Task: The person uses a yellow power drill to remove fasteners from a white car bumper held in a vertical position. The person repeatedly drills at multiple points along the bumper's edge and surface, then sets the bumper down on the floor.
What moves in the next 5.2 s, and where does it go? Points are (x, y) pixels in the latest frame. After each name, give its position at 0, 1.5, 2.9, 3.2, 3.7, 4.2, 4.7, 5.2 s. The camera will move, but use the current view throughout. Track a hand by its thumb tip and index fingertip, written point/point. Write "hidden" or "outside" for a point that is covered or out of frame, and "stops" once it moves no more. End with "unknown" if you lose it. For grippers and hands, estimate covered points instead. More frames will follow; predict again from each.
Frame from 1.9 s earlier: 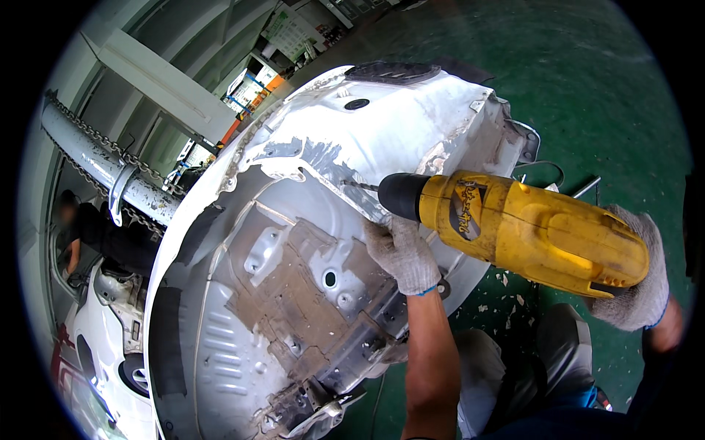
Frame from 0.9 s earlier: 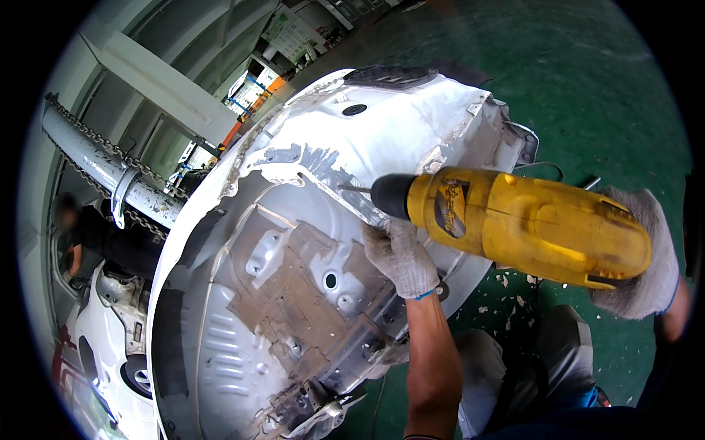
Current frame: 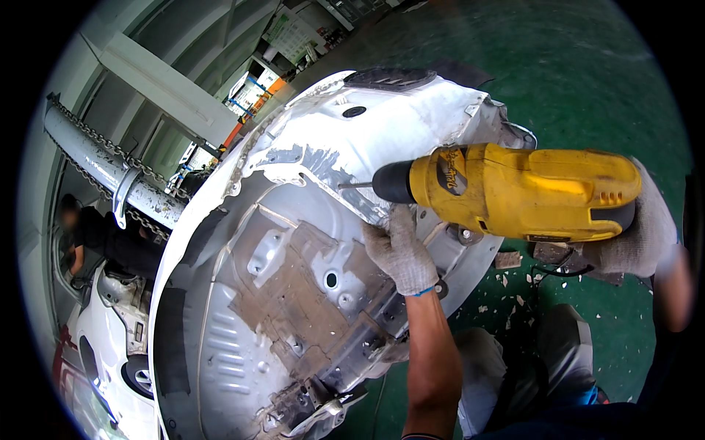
yellow corded power drill: (510, 191) (508, 196) (499, 248) (501, 249) (495, 253) (503, 237) (529, 246) (518, 249)
left hand: (400, 202)/(377, 191) (401, 201)/(377, 191) (386, 212)/(377, 200) (374, 214)/(373, 196) (386, 215)/(380, 206) (389, 208)/(377, 198) (400, 209)/(384, 198) (378, 214)/(388, 197)
right hand: (583, 256)/(569, 185) (582, 268)/(557, 187) (558, 335)/(564, 256) (561, 333)/(563, 265) (553, 328)/(553, 276) (559, 320)/(552, 269) (578, 326)/(577, 271) (568, 321)/(571, 260)

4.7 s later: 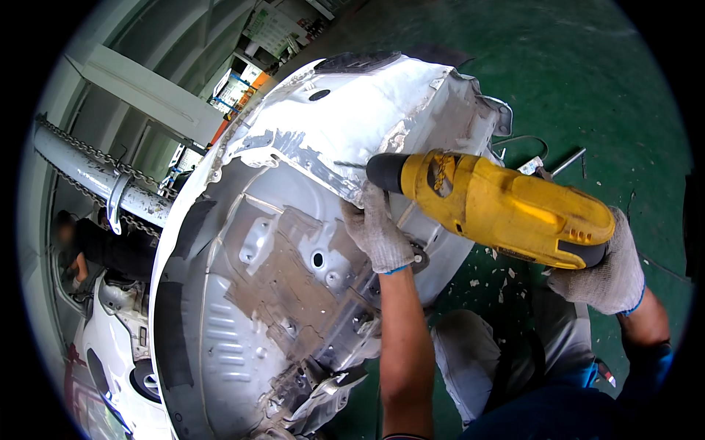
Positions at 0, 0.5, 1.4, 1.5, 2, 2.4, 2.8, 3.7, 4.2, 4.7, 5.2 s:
yellow corded power drill: (495, 205) (485, 209) (473, 224) (477, 210) (475, 194) (479, 184) (471, 224) (470, 220) (466, 224) (474, 216) (472, 220)
left hand: (371, 182)/(357, 174) (353, 190)/(362, 173) (353, 201)/(366, 186) (360, 190)/(366, 182) (375, 192)/(361, 189) (372, 180)/(355, 176) (364, 192)/(366, 182) (348, 205)/(365, 184) (349, 208)/(360, 189) (347, 194)/(366, 172) (345, 203)/(363, 178)
right hand: (556, 285)/(550, 228) (545, 280)/(542, 217) (537, 293)/(536, 217) (543, 282)/(539, 211) (542, 248)/(527, 191) (544, 254)/(532, 208) (525, 287)/(532, 222) (537, 292)/(529, 223) (532, 284)/(520, 238) (538, 284)/(528, 233) (540, 284)/(529, 228)

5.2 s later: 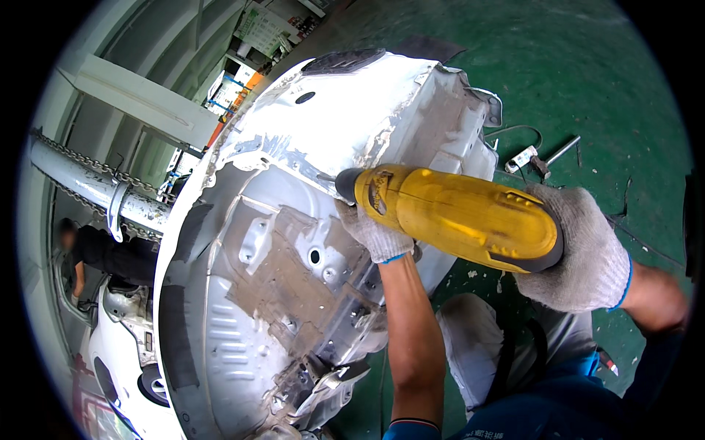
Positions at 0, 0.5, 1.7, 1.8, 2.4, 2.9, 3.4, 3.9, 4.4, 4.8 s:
yellow corded power drill: (452, 214) (539, 214) (548, 223) (548, 220) (604, 274) (549, 335) (554, 355) (595, 342) (559, 229) (478, 119)
left hand: (336, 202)/(353, 178) (397, 348)/(394, 324) (333, 219)/(335, 177) (346, 217)/(352, 170) (344, 263)/(347, 232) (340, 210)/(348, 211) (348, 214)/(361, 211) (386, 321)/(398, 314) (330, 261)/(328, 241) (309, 232)/(324, 229)
right hand: (523, 275)/(510, 220) (584, 280)/(577, 230) (566, 269)/(565, 249) (566, 270)/(564, 248) (635, 327)/(623, 311) (558, 407)/(559, 377) (558, 414)/(557, 391) (604, 402)/(596, 386) (661, 288)/(635, 239) (593, 46)/(554, 65)

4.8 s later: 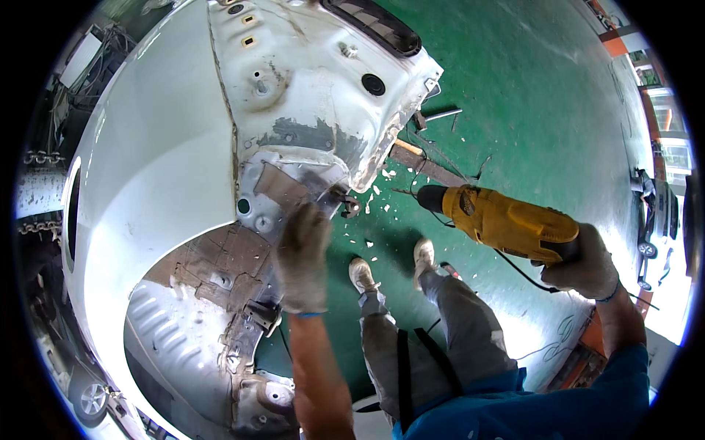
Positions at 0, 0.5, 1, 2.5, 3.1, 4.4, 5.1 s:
yellow corded power drill: (502, 221) (453, 231) (469, 214) (478, 197) (481, 150) (429, 173) (479, 166)
left hand: (321, 218)/(311, 203) (344, 196)/(341, 186) (342, 186)/(339, 179) (338, 253)/(330, 246) (309, 197)/(313, 185) (134, 200)/(140, 177) (146, 200)/(152, 180)
right hand: (548, 275)/(540, 245) (487, 251)/(478, 243) (500, 230)/(489, 221) (522, 209)/(503, 194) (558, 172)/(529, 135) (524, 170)/(499, 129) (571, 192)/(541, 142)

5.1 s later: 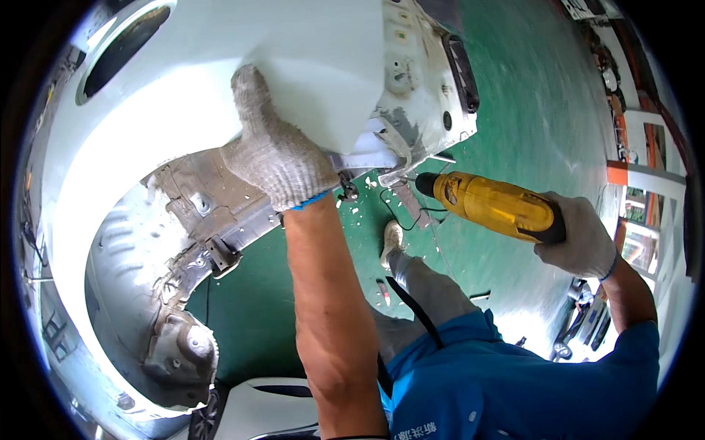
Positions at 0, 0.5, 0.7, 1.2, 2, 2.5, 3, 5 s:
yellow corded power drill: (490, 206) (482, 219) (474, 223) (458, 241) (455, 234) (452, 225) (443, 242) (434, 212)
left hand: (255, 81)/(252, 69) (266, 91)/(265, 79) (267, 95)/(270, 85) (276, 90)/(282, 83) (289, 99)/(280, 96) (355, 123)/(296, 85) (336, 111)/(290, 90) (293, 100)/(283, 89)
right hand: (540, 243)/(533, 210) (525, 257)/(515, 225) (516, 268)/(510, 234) (497, 293)/(498, 254) (497, 283)/(498, 244) (496, 272)/(500, 242) (470, 290)/(481, 267) (461, 262)/(463, 247)

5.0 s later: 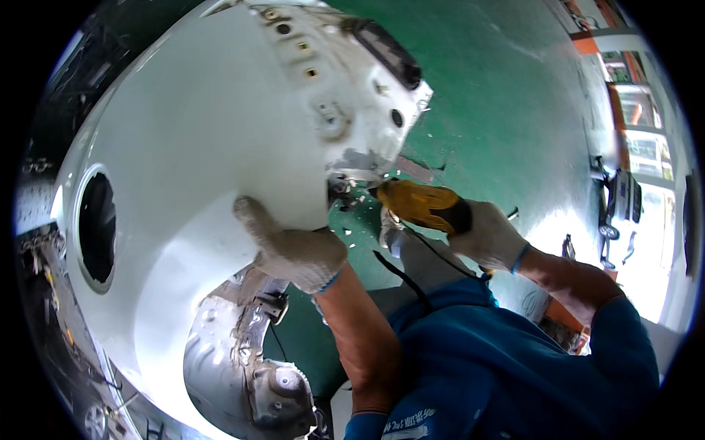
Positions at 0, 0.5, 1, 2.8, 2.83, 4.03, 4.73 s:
yellow corded power drill: (421, 206) (469, 221) (454, 244) (454, 221) (454, 221) (455, 215) (458, 223)
left hand: (258, 201)/(244, 187) (266, 194)/(221, 198) (215, 204)/(196, 192) (222, 205)/(195, 203) (223, 204)/(196, 203) (219, 210)/(197, 204) (232, 205)/(205, 195)
right hand: (460, 240)/(458, 223) (510, 255)/(499, 236) (490, 273)/(477, 254) (486, 248)/(482, 231) (486, 248)/(482, 231) (481, 243)/(478, 224) (485, 247)/(478, 222)

